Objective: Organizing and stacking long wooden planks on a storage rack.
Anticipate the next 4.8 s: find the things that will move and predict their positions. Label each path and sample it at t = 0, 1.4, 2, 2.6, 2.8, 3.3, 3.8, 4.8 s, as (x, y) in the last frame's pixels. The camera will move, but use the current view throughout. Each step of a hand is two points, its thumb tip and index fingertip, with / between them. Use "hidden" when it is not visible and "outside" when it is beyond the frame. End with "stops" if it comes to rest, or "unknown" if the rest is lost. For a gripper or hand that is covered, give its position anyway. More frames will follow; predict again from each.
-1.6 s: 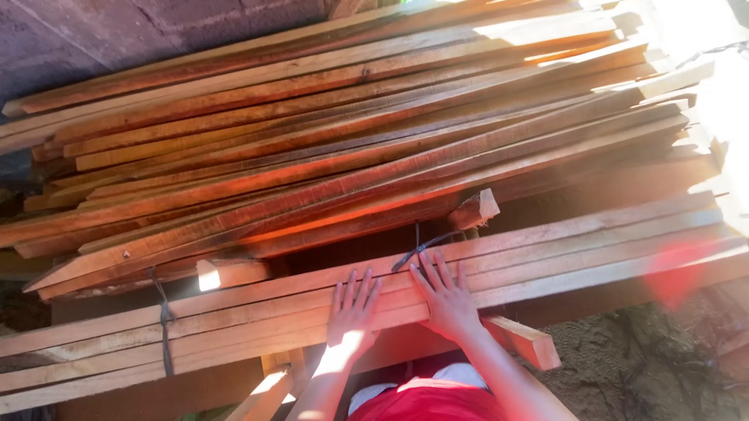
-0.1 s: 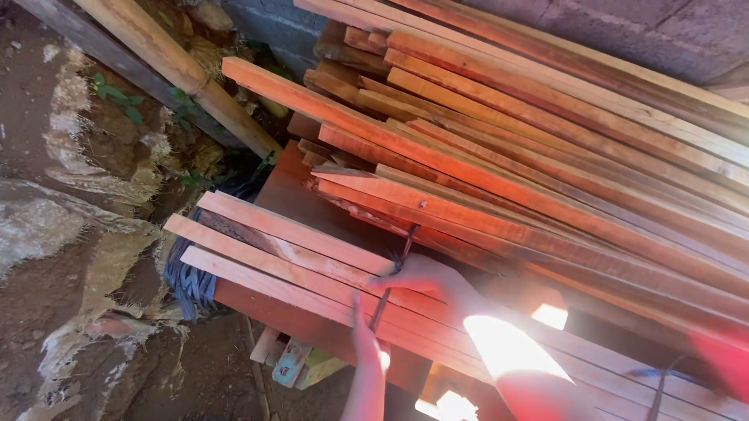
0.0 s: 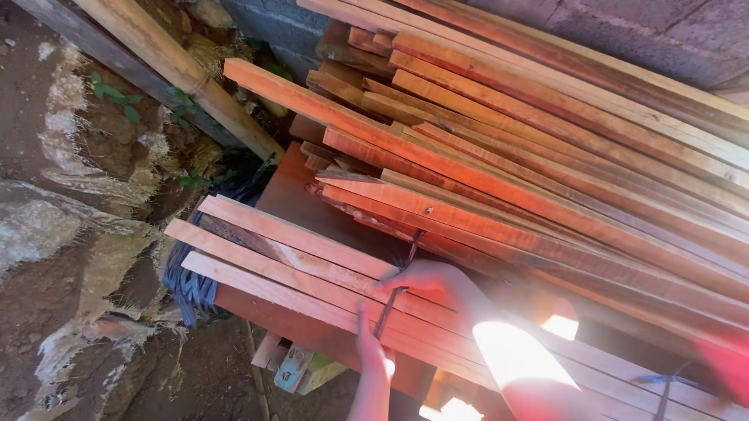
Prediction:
tied bundle of long wooden planks: (603, 384) (586, 377) (580, 384) (580, 383) (580, 371) (572, 365) stops
left hand: (360, 309)/(362, 302) (471, 418)/(468, 408) (509, 355)/(491, 342) (513, 353)/(489, 341) (513, 349)/(482, 351) (584, 380)/(560, 377) (602, 393)/(570, 381) (546, 390)/(531, 375)
right hand: (382, 290)/(385, 288) (545, 374)/(563, 314) (546, 352)/(531, 322) (549, 350)/(554, 320) (600, 392)/(611, 350) (645, 405)/(672, 361) (625, 380)/(632, 362) (612, 377)/(604, 346)

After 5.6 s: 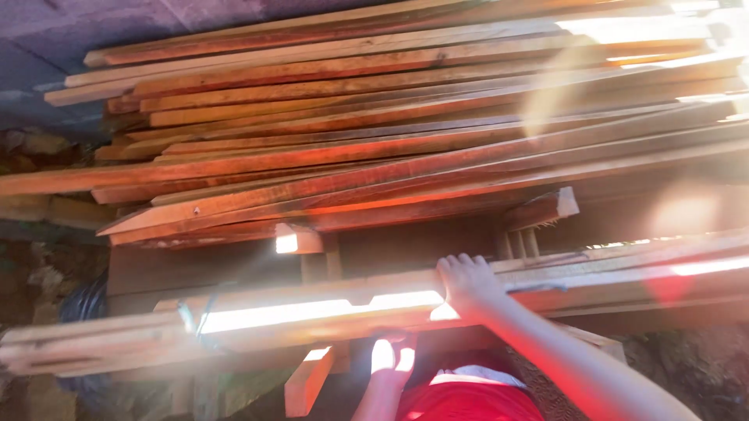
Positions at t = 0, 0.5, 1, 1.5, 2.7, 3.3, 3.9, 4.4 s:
tied bundle of long wooden planks: (415, 298) (421, 323) (450, 322) (443, 327) (439, 316) (443, 314) (448, 319) (435, 320)
left hand: (401, 333)/(404, 324) (426, 371)/(431, 365) (417, 318)/(414, 302) (415, 325)/(412, 311) (555, 280)/(534, 286) (548, 278)/(528, 281) (464, 336)/(446, 294) (381, 327)/(380, 306)
right hand: (442, 286)/(445, 272) (439, 343)/(442, 300) (470, 347)/(464, 286) (497, 326)/(486, 298) (539, 300)/(517, 289) (542, 297)/(499, 291) (475, 351)/(473, 339) (383, 290)/(368, 289)

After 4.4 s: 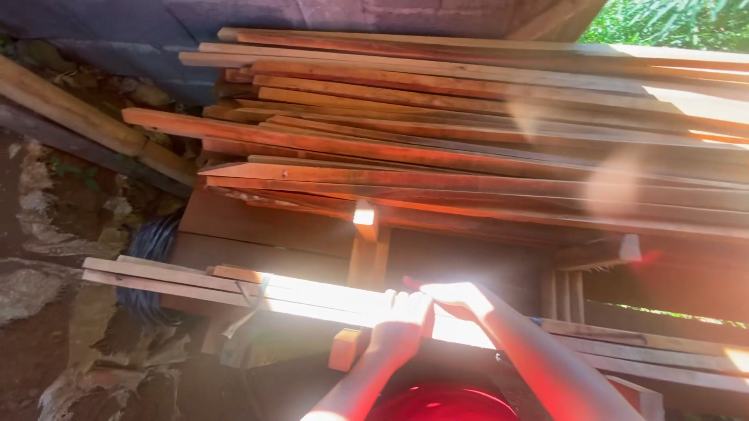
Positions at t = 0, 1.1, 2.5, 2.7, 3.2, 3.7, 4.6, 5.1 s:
tied bundle of long wooden planks: (468, 327) (419, 325) (462, 328) (470, 326) (461, 324) (468, 311) (458, 311) (459, 303)
left hand: (416, 318)/(420, 299) (235, 298)/(253, 289) (356, 371)/(366, 370) (408, 348)/(409, 347) (407, 323)/(416, 325) (417, 312)/(424, 311) (406, 322)/(415, 318) (475, 350)/(474, 356)
right hand: (422, 288)/(407, 284) (379, 267)/(373, 275) (434, 278)/(438, 288) (449, 286)/(453, 295) (424, 274)/(436, 281) (425, 275)/(444, 282) (418, 276)/(435, 280) (486, 323)/(489, 317)

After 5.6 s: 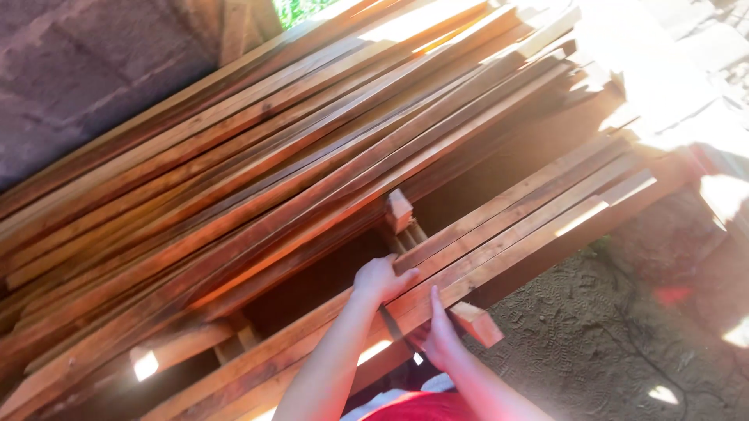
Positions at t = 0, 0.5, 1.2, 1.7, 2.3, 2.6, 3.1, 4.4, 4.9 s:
tied bundle of long wooden planks: (351, 333) (350, 329) (346, 330) (342, 331) (330, 344) (328, 338) (318, 334) (346, 336) (347, 323)
left hand: (418, 273)/(396, 260) (415, 257)/(396, 271) (378, 303)/(358, 278) (354, 327)/(315, 306) (314, 332)/(305, 320) outside outside outside/(351, 414) (330, 369)/(333, 370)
right hand: (435, 289)/(417, 298) (436, 285)/(423, 296) (409, 309)/(393, 327) (318, 298)/(354, 296) (319, 319)/(298, 302) (233, 407)/(208, 377) outside/(178, 412) (315, 316)/(336, 298) (330, 329)/(331, 298)

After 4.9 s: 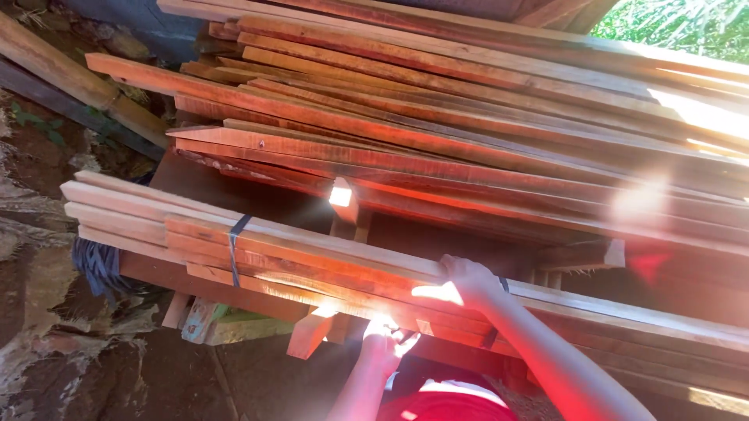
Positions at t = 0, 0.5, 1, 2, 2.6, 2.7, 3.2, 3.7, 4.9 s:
tied bundle of long wooden planks: (439, 302) (441, 328) (446, 324) (437, 328) (450, 329) (450, 329) (431, 332) (419, 331) (437, 332)
left hand: (389, 321)/(390, 324) (418, 348)/(428, 348) (520, 321)/(513, 328) (546, 332)/(524, 334) (410, 329)/(425, 308) (411, 328)/(426, 308) (392, 340)/(390, 301) (222, 267)/(233, 262) (217, 286)/(238, 270)
right hand: (435, 295)/(446, 273) (416, 341)/(430, 315) (502, 362)/(489, 365) (528, 349)/(496, 345) (434, 350)/(451, 309) (432, 347)/(454, 320) (389, 314)/(382, 303) (244, 289)/(235, 273) (348, 269)/(357, 266)

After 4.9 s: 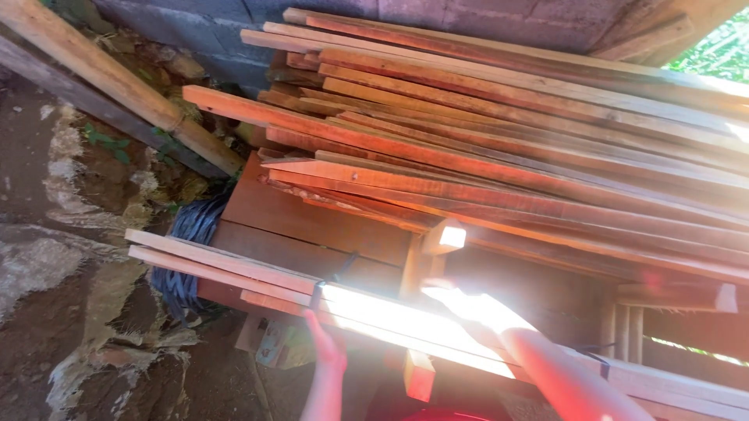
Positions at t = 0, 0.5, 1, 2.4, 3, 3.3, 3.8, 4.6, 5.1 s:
tied bundle of long wooden planks: (532, 365) (522, 361) (523, 358) (635, 410) outside outside outside outside outside
right hand: (433, 296)/(434, 292) (487, 312)/(487, 314) (470, 316)/(461, 315) (607, 367)/(611, 338) outside outside outside outside outside

